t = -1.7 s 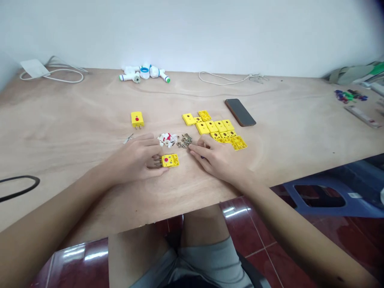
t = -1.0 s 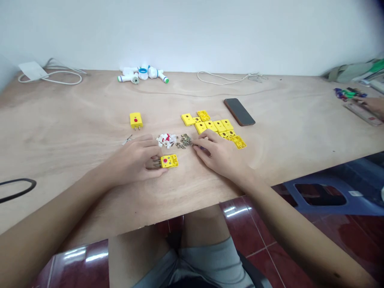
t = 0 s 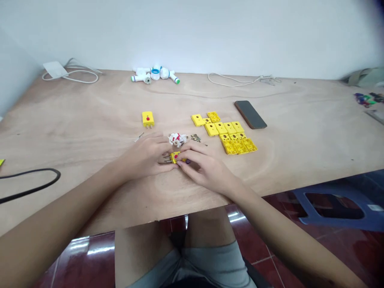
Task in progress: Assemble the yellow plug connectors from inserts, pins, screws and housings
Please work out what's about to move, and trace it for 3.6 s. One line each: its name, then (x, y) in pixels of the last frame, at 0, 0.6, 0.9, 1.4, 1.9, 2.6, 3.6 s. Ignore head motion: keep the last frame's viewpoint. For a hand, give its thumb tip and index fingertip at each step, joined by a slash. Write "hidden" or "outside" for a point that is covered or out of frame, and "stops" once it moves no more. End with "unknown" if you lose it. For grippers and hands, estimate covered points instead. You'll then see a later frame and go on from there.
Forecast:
open yellow plug housing with red button and pins: (176, 158) (176, 157) (176, 157) (178, 157) (179, 157) (180, 157) (184, 158)
purple-handled screwdriver: (188, 162) (185, 168) (186, 166) (205, 139) (193, 144) (224, 133) hidden
left hand: (175, 162)/(170, 158) (176, 162)/(169, 158) (176, 162)/(168, 158) (177, 162)/(172, 158) (177, 163)/(169, 159) (178, 150)/(174, 154) (159, 154)/(162, 158)
right hand: (180, 162)/(177, 164) (180, 165)/(175, 165) (179, 164)/(174, 164) (235, 91)/(216, 136) (221, 94)/(206, 138) (301, 81)/(245, 132) (290, 130)/(241, 136)

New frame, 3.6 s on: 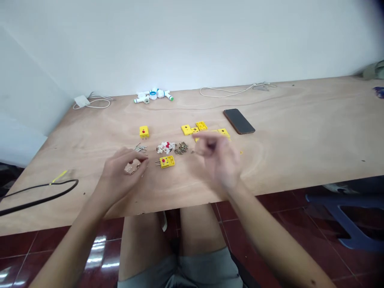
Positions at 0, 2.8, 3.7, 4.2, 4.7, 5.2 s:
purple-handled screwdriver: hidden hidden (169, 145) (167, 157) (173, 151) hidden
left hand: (146, 158)/(149, 162) (168, 169)/(168, 167) (168, 168)/(170, 165) (168, 168)/(171, 166) (168, 168)/(171, 168) (169, 167)/(170, 163)

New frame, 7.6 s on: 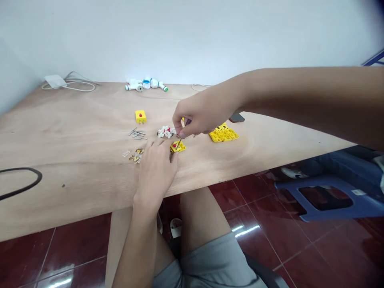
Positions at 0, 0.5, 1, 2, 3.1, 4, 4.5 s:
purple-handled screwdriver: (184, 128) hidden hidden (197, 148) stops
small white plastic insert: hidden hidden hidden hidden (175, 128) (173, 114) (177, 111)
left hand: (173, 152)/(177, 143) (173, 152)/(178, 143) (174, 152)/(179, 143) (170, 152)/(170, 144) (175, 128)/(175, 132) (173, 113)/(172, 117) (179, 111)/(177, 114)

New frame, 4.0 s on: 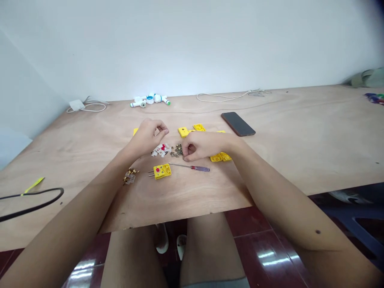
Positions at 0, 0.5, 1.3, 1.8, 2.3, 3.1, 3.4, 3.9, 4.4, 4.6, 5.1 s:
small white plastic insert: (168, 132) (171, 129) (173, 130) (174, 132) (173, 132) (177, 125) stops
left hand: (167, 131)/(167, 134) (172, 130)/(171, 132) (176, 135)/(171, 131) (177, 135)/(171, 134) (175, 136)/(172, 135) (177, 145)/(177, 142) (178, 157)/(181, 160) (179, 159)/(179, 162) (178, 150)/(178, 153) (176, 150)/(177, 154) (172, 154)/(175, 157)
right hand: (189, 159)/(190, 161) (186, 144)/(185, 143) (176, 133)/(170, 126) (176, 133)/(170, 126) (174, 132)/(171, 129) (179, 124)/(178, 126) (181, 124)/(180, 125) (179, 125)/(178, 127) stops

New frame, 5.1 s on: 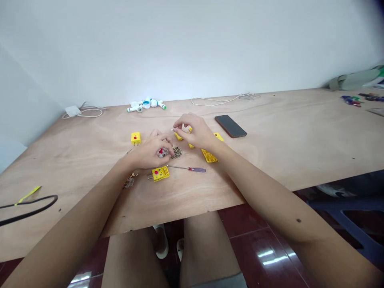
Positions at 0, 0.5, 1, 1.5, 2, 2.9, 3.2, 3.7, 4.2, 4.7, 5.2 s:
small white plastic insert: (172, 130) (172, 130) (171, 131) (168, 136) (167, 138) (167, 137) (167, 139) (166, 141) (164, 140) (165, 141) (162, 154)
left hand: (170, 157)/(173, 160) (172, 158)/(174, 161) (176, 161)/(176, 165) (162, 133)/(163, 136) (163, 136)/(166, 139) (168, 137)/(168, 137) (165, 140)/(167, 140) (167, 143)/(167, 140) (164, 143)/(165, 141) (167, 164)/(158, 165) (147, 175)/(158, 172)
right hand: (175, 130)/(175, 132) (174, 130)/(175, 132) (174, 131)/(174, 133) (170, 136)/(170, 138) (168, 137)/(168, 139) (168, 136)/(168, 137) (169, 140)/(169, 141) (167, 142)/(168, 144) (166, 142)/(167, 143) (166, 142)/(166, 144) (164, 156)/(161, 157)

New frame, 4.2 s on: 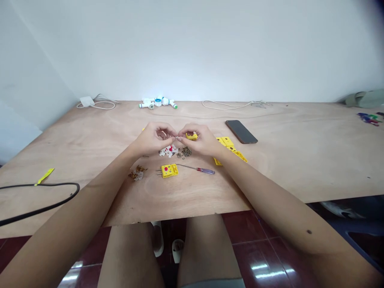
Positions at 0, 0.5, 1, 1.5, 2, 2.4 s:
open yellow plug housing with red button and pins: (170, 170) (170, 170) (165, 168) (162, 167) stops
small white plastic insert: (176, 138) (177, 138) (173, 151) (169, 167) (165, 168) (164, 169)
left hand: (177, 140)/(177, 138) (178, 161)/(169, 161) (158, 169)/(169, 167) (162, 169)/(166, 163) (155, 168)/(164, 167) (154, 170)/(162, 169)
right hand: (178, 139)/(178, 140) (178, 140)/(178, 141) (175, 153)/(172, 153) (172, 169)/(171, 171) (167, 169)/(169, 172) (167, 169)/(171, 173)

